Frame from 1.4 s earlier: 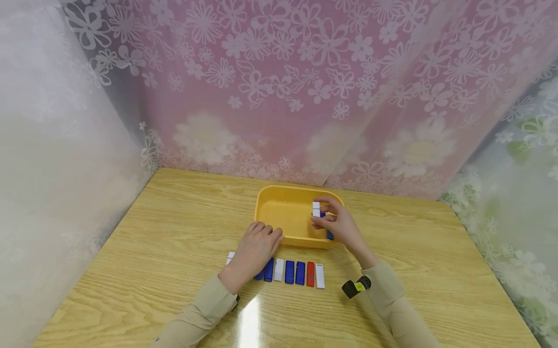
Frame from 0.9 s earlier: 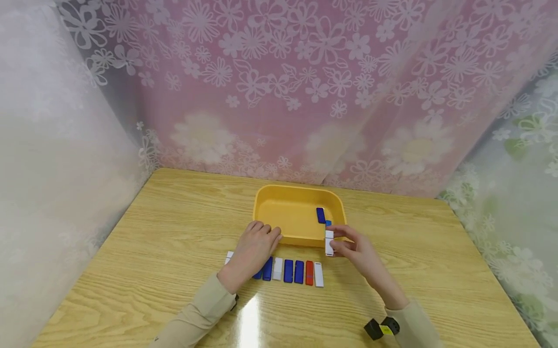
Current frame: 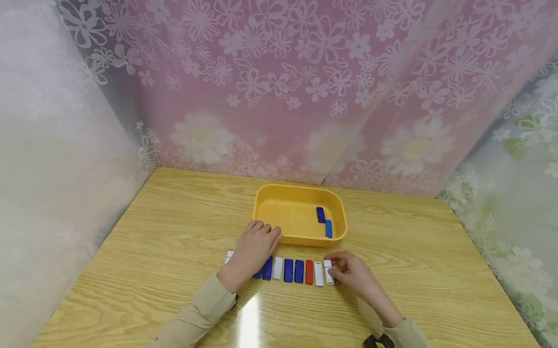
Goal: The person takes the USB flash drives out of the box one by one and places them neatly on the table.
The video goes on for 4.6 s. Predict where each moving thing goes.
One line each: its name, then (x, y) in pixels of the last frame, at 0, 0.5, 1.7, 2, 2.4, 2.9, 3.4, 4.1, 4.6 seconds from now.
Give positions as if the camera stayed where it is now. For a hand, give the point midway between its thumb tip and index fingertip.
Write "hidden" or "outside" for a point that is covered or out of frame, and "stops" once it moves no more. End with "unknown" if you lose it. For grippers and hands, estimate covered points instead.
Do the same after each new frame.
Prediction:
dark blue USB flash drive: (321, 215) (321, 215) (320, 211) (317, 211) (316, 214) (313, 212) (321, 210) (348, 236) (343, 264)
right hand: (333, 265) (337, 251) (324, 209) (321, 212) (319, 215) (316, 211) (325, 204) (353, 229) (347, 258)

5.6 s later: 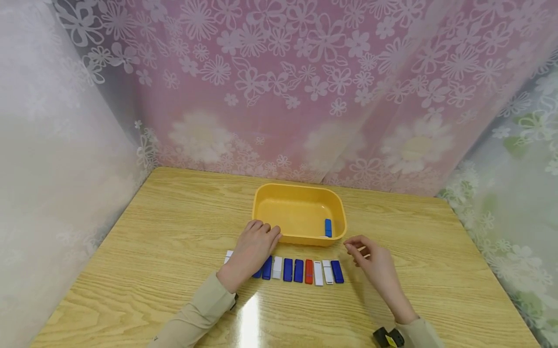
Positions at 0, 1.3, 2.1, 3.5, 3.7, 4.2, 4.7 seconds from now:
light blue USB flash drive: (329, 227) hidden (315, 225) (353, 239) (350, 253) (346, 266) (347, 272)
right hand: (350, 243) (328, 217) (317, 225) (357, 229) (354, 243) (349, 257) (349, 263)

